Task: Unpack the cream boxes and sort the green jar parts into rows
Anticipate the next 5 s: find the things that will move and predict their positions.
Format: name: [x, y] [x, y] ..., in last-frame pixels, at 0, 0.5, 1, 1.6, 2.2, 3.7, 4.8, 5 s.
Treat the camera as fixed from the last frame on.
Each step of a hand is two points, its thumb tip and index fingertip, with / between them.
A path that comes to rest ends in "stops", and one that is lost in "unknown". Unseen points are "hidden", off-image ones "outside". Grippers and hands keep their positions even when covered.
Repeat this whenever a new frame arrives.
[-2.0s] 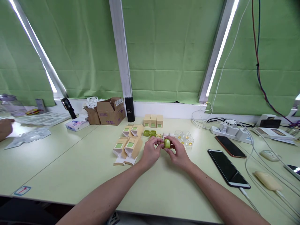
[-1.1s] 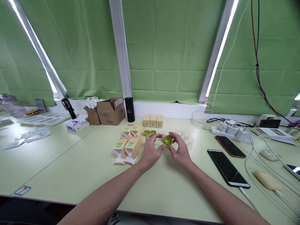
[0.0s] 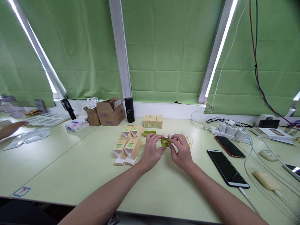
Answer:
green case shell: [165, 142] [166, 144] [166, 145] [166, 144] [166, 144] [155, 135] [150, 132] [150, 132]
left hand: [164, 146]/[165, 138] [165, 148]/[167, 140] [165, 149]/[168, 141] [164, 148]/[168, 140] [164, 147]/[166, 139] [156, 139]/[155, 131] [152, 134]/[148, 128] [152, 133]/[149, 129]
right hand: [171, 144]/[166, 141] [171, 144]/[166, 144] [171, 144]/[167, 145] [172, 144]/[167, 146] [171, 144]/[168, 147] [169, 145]/[166, 146] [159, 139]/[158, 139] [160, 140]/[158, 139]

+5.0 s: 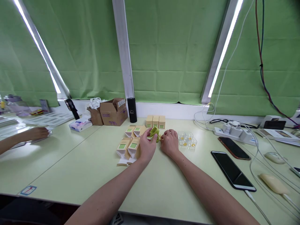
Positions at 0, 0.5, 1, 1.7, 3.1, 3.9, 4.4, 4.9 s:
green case shell: [154, 133] [155, 132] [155, 133] [153, 124] [150, 139] stops
left hand: [156, 134]/[152, 129] [154, 131]/[154, 135] [153, 133]/[155, 135] [154, 128]/[153, 129] [147, 140]/[148, 140] [141, 144]/[141, 139] [141, 143]/[141, 138] [157, 141]/[156, 139]
right hand: [163, 140]/[161, 139] [164, 140]/[162, 140] [163, 155]/[162, 156] [164, 159]/[161, 156] stops

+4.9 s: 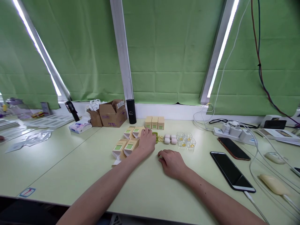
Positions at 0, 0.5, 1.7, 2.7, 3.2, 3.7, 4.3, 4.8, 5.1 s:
cream box with green label: [161, 124] [161, 124] [161, 124] [162, 122] [166, 146] [165, 151] stops
left hand: [155, 142]/[155, 140] [155, 140]/[154, 141] [161, 157]/[163, 158] unknown
right hand: [163, 160]/[160, 159] [162, 160]/[160, 158] [167, 127]/[164, 123] [166, 123]/[166, 119] [169, 148]/[168, 136] [172, 157]/[170, 142] [176, 149]/[173, 142] [175, 150]/[171, 146] [175, 149]/[170, 148]

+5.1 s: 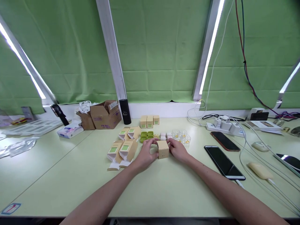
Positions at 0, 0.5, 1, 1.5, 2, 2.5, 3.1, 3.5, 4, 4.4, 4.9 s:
left hand: [158, 155]/[158, 140] [162, 155]/[159, 143] [156, 149]/[160, 145] [157, 150]/[161, 144] [162, 153]/[162, 144] [162, 155]/[162, 144] [162, 153]/[161, 146] [162, 153]/[162, 139] [160, 153]/[160, 137] [159, 153]/[161, 138] [161, 153]/[164, 139]
right hand: [171, 147]/[166, 146] [170, 143]/[167, 142] [171, 146]/[170, 136] [164, 152]/[166, 137] [164, 151]/[166, 136] [167, 146]/[166, 137] [178, 138]/[173, 132] [176, 143]/[167, 136] [171, 148]/[165, 143] [169, 151]/[162, 144] [167, 147]/[165, 148]

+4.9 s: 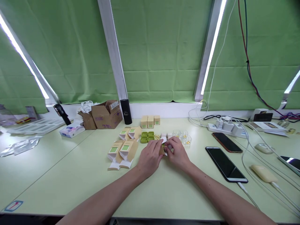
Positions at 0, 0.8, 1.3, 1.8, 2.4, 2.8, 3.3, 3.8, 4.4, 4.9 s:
cream box with green label: [162, 147] [157, 139] [152, 135] [153, 136] [151, 137] [156, 140] [162, 139] stops
green case with insert: [165, 148] [172, 145] [171, 146] [169, 149] stops
left hand: [162, 154]/[165, 139] [155, 145]/[154, 131] [152, 138]/[146, 128] [148, 135]/[150, 134] [150, 138]/[153, 135] [152, 138]/[153, 135] [155, 141]/[156, 134] [161, 148]/[159, 134] stops
right hand: [167, 147]/[166, 148] [173, 138]/[175, 141] [171, 141]/[173, 144] [170, 144]/[171, 146] [168, 144]/[166, 142] [163, 145]/[166, 135] [167, 141]/[171, 133] [168, 140]/[172, 133] [167, 141]/[171, 133] [166, 142]/[170, 134]

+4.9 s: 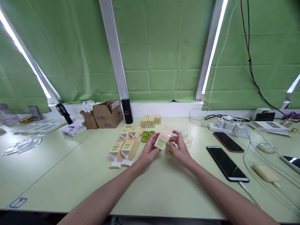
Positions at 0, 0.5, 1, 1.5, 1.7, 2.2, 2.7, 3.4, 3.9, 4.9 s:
left hand: [162, 147]/[161, 134] [161, 149]/[161, 135] [164, 150]/[161, 135] [159, 145]/[161, 136] [162, 146]/[160, 136] [162, 145]/[160, 136] [164, 150]/[160, 135] [162, 146]/[161, 138] [161, 143]/[157, 145] [153, 144]/[156, 145]
right hand: [167, 141]/[171, 133] [166, 142]/[171, 132] [168, 139]/[172, 133] [169, 138]/[174, 133] [168, 139]/[172, 133] [168, 139]/[171, 133] [168, 139]/[172, 133] [166, 142]/[171, 133] [168, 140]/[172, 132] [174, 138]/[174, 133]

